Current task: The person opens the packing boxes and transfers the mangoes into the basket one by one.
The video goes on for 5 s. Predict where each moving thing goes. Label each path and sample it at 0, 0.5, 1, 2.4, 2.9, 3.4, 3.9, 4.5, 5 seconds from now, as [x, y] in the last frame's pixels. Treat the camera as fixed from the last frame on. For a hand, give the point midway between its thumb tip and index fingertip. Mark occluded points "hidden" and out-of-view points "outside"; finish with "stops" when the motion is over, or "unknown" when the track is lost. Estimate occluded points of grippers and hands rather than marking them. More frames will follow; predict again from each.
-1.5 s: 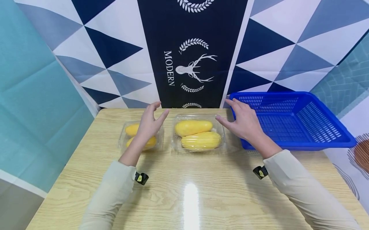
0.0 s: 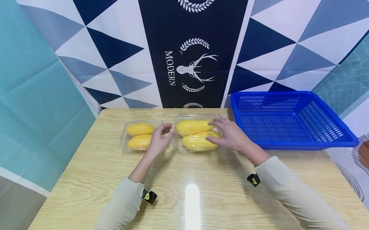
left hand: [180, 128] [181, 132] [181, 134] [182, 137] [183, 138] [183, 137] [182, 135] [180, 126] [180, 115]
right hand: [213, 132] [211, 138] [211, 140] [212, 139] [211, 137] [224, 137] [229, 134] [228, 123] [230, 111]

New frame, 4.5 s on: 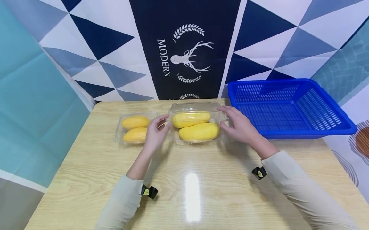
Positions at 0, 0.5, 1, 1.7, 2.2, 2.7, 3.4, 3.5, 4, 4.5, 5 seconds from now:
large clear plastic clamshell box: [196, 123] [195, 122] [195, 120] [195, 117] stops
left hand: [176, 119] [175, 108] [175, 99] [175, 95] [174, 94] [175, 96] [177, 97] [177, 98] [177, 100] stops
right hand: [225, 116] [227, 103] [229, 96] [228, 94] [227, 93] [227, 93] [225, 94] [225, 94] [225, 96] stops

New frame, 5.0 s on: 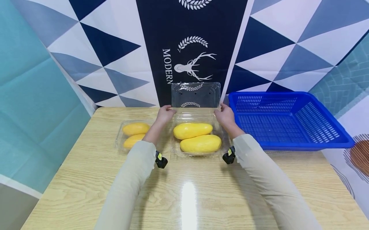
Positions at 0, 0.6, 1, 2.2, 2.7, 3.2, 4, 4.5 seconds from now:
left hand: [179, 108] [178, 110] [176, 111] [178, 125] [179, 129] [180, 131] [181, 133] [180, 135]
right hand: [226, 106] [225, 106] [224, 108] [217, 121] [215, 128] [212, 134] [210, 140] [210, 143]

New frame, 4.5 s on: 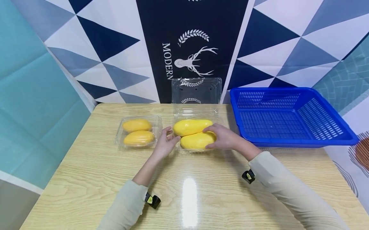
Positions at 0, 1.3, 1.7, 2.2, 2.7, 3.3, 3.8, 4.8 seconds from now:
large yellow mango: [201, 141] [200, 141] [199, 141] [199, 141] [199, 140] [198, 139] [199, 137] [201, 131]
tapered yellow mango: [193, 127] [192, 127] [192, 127] [191, 127] [192, 126] [200, 139] stops
right hand: [211, 140] [208, 141] [208, 141] [208, 141] [209, 139] [210, 138] [211, 136] [212, 131]

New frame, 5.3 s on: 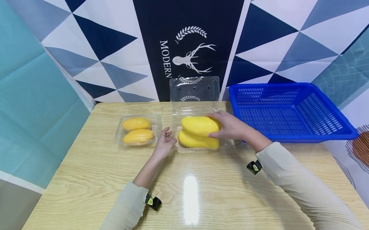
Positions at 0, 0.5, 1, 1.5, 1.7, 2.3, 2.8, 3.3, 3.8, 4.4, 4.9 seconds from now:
large yellow mango: [201, 125] [205, 122] [210, 117] [215, 114] [216, 113] [222, 110] [228, 106] [237, 103] [245, 103] [250, 103] [253, 105]
right hand: [213, 126] [216, 123] [222, 118] [226, 116] [227, 115] [233, 112] [240, 109] [248, 106] [256, 105] [260, 106] [262, 108]

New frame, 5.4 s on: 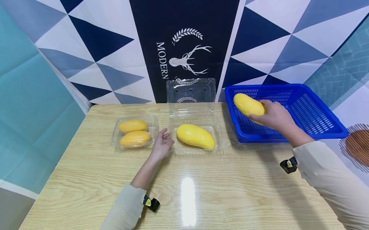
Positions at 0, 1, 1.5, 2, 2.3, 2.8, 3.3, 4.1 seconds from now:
large yellow mango: [250, 107] [251, 111] [251, 112] [250, 112] [248, 113] [248, 114] [248, 116] [247, 118]
right hand: [259, 110] [261, 113] [260, 114] [259, 115] [257, 115] [256, 116] [257, 117] [254, 121]

